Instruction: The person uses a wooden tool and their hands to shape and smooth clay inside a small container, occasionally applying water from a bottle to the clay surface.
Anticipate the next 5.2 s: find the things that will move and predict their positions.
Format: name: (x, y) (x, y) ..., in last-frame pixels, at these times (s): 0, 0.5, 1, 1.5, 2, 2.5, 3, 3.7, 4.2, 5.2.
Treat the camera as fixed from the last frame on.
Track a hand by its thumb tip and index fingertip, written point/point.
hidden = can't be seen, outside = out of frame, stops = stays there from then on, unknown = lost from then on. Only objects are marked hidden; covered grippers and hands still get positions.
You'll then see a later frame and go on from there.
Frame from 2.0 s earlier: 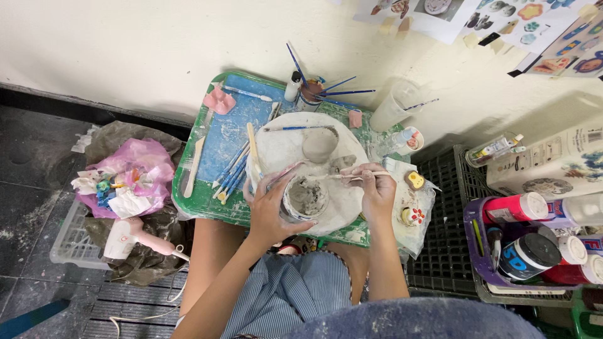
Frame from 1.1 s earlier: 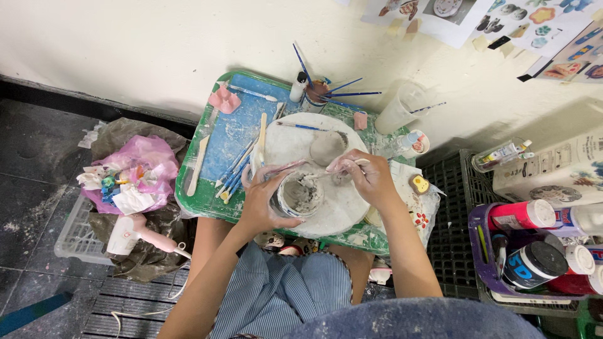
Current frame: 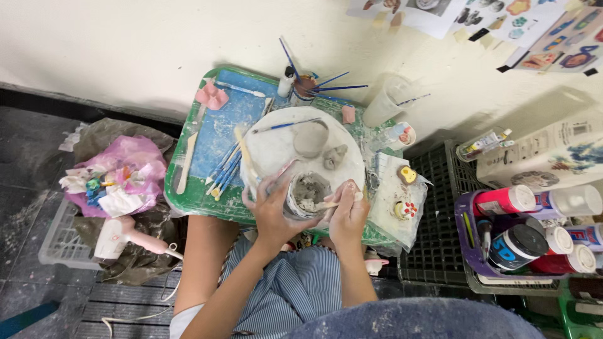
wooden clay spatula: (334, 202) (345, 188) (336, 178) stops
clear water spray bottle: (386, 137) (386, 137) (386, 137) (454, 155) (332, 204) (331, 210) (333, 210) (334, 209) (330, 216) (354, 226)
left hand: (320, 218)/(292, 175) (319, 221)/(293, 182) (312, 223)/(288, 178) (310, 227)/(287, 175) (314, 231)/(291, 182) (317, 233)/(290, 183) (316, 234)/(290, 185) (315, 234)/(290, 183) (315, 233)/(288, 184) (324, 261)/(316, 218)
right hand: (352, 185)/(336, 200) (371, 174)/(356, 186) (411, 159)/(425, 147) (430, 157)/(481, 149) (335, 218)/(313, 190) (336, 223)/(312, 201) (336, 220)/(312, 200) (339, 211)/(314, 195) (341, 218)/(313, 206) (354, 227)/(381, 193)

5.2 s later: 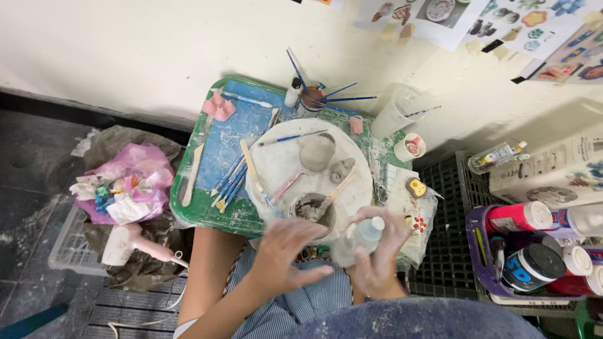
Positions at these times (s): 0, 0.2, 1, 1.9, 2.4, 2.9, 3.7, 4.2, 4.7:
wooden clay spatula: (337, 191) (337, 191) (339, 202) (334, 245) (336, 213) (349, 194) (324, 181) (342, 179) (327, 182)
clear water spray bottle: (358, 240) (307, 226) (225, 148) stops
left hand: (328, 272)/(321, 230) (306, 252)/(297, 213) (312, 246)/(279, 192) (315, 237)/(291, 189) stops
right hand: (358, 241)/(386, 207) (329, 236)/(365, 216) (345, 203)/(338, 202) (357, 277)/(349, 271) (354, 204)/(345, 208) (370, 189)/(369, 184) (341, 170)/(333, 173) (364, 169)/(357, 173) (339, 175)/(336, 178)

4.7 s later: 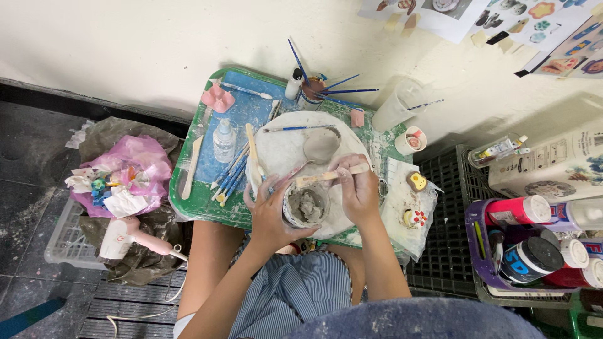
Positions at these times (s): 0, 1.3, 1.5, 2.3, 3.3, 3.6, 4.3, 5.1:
small round container of gray clay: (305, 205) (309, 204) (312, 205) (322, 207) (328, 201) (331, 199) (327, 198) (333, 196)
wooden clay spatula: (332, 175) (360, 207) (354, 215) (360, 214) (358, 226) (364, 229) (368, 211) (362, 217)
left hand: (316, 230)/(292, 182) (322, 231)/(292, 182) (319, 234)/(297, 184) (326, 236)/(303, 184) (339, 220)/(309, 182) (326, 215)/(315, 185) (335, 218)/(308, 184) (340, 218)/(320, 187)
right hand: (343, 168)/(340, 171) (367, 209)/(373, 208) (351, 226)/(358, 218) (366, 215)/(366, 215) (379, 228)/(373, 230) (398, 228)/(382, 230) (410, 218)/(392, 217) (390, 215)/(374, 219)

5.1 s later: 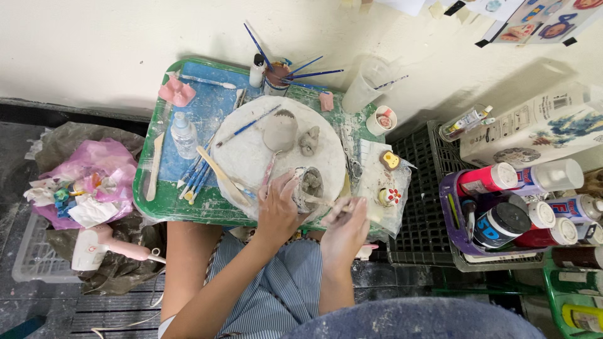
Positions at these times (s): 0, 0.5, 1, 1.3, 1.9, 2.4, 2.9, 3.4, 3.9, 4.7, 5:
small round container of gray clay: (307, 187) (292, 191) (284, 194) (280, 193) (283, 192) (284, 192) (286, 193) (287, 195) (285, 195) (280, 193) (278, 194)
wooden clay spatula: (337, 206) (332, 217) (327, 208) (294, 205) (319, 197) (317, 189) (318, 184) (326, 195) (300, 205) (296, 214) (301, 222)
left hand: (317, 209)/(293, 180) (301, 213)/(274, 172) (292, 217)/(270, 169) (289, 216)/(266, 166) (292, 213)/(264, 171) (293, 216)/(267, 170) (296, 216)/(270, 173) (297, 216)/(268, 176) (296, 216)/(267, 176) (290, 216)/(262, 171) (289, 217)/(262, 170)
right hand: (365, 202)/(349, 207) (332, 211)/(330, 208) (324, 204)/(314, 204) (296, 208)/(293, 211) (325, 187)/(320, 200) (333, 179)/(328, 185) (329, 171)/(323, 178) (338, 184)/(330, 189) (305, 203)/(296, 209) (301, 226)/(297, 224) (305, 252)/(314, 243)

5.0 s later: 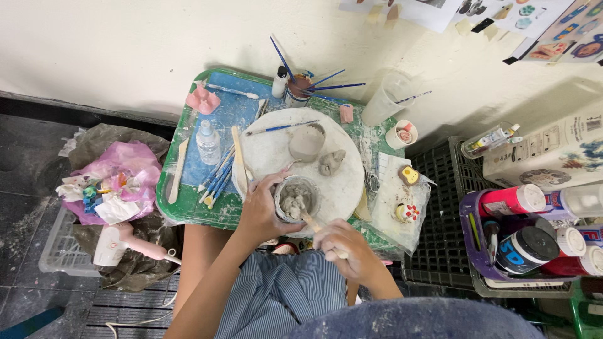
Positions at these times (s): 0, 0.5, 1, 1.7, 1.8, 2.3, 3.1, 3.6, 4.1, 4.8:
small round container of gray clay: (295, 200) (298, 200) (297, 199) (297, 197) (295, 197) (293, 195) (294, 196) (299, 203) (311, 201) (317, 200)
wooden clay spatula: (317, 229) (341, 215) (348, 206) (342, 202) (335, 207) (340, 222) (349, 213) (339, 209) (333, 232) (334, 201)
left hand: (304, 224)/(281, 176) (307, 223)/(285, 173) (308, 224)/(284, 173) (308, 221)/(283, 172) (306, 220)/(280, 171) (304, 219)/(278, 172) (304, 220)/(276, 169) (308, 223)/(282, 177) (318, 225)/(294, 180) (316, 228)/(306, 189)
right hand: (320, 259)/(328, 250) (374, 218)/(361, 225) (376, 202)/(364, 206) (359, 208)/(353, 207) (353, 217)/(346, 217) (366, 235)/(360, 238) (386, 224)/(378, 223) (354, 217)/(349, 215) (357, 233)/(344, 230) (373, 188)/(350, 203)

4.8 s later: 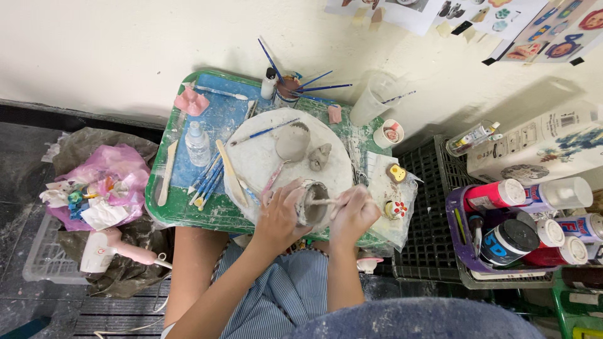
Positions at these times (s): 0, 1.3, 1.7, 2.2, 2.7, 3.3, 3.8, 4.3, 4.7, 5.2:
small round container of gray clay: (311, 202) (297, 203) (295, 203) (292, 200) (295, 198) (295, 198) (300, 201) (305, 201) stops
wooden clay spatula: (328, 202) (325, 197) (332, 191) (322, 184) (337, 183) stops
clear water spray bottle: (198, 144) (198, 144) (198, 144) (198, 144) (193, 151) (360, 235) (331, 210) (337, 210) stops
left hand: (311, 229)/(300, 191) (304, 226)/(280, 182) (304, 224)/(278, 180) (305, 232)/(270, 179) (215, 154)/(185, 134) (302, 238)/(262, 186) (308, 227)/(280, 169) (313, 227)/(289, 176) stops
right hand: (365, 188)/(343, 203) (357, 175)/(342, 190) (359, 173)/(345, 190) (341, 177)/(346, 163) (369, 225)/(372, 217) (353, 231)/(378, 204) (330, 221)/(314, 194) (337, 218)/(318, 195) (341, 215)/(319, 194) (333, 217)/(327, 196)

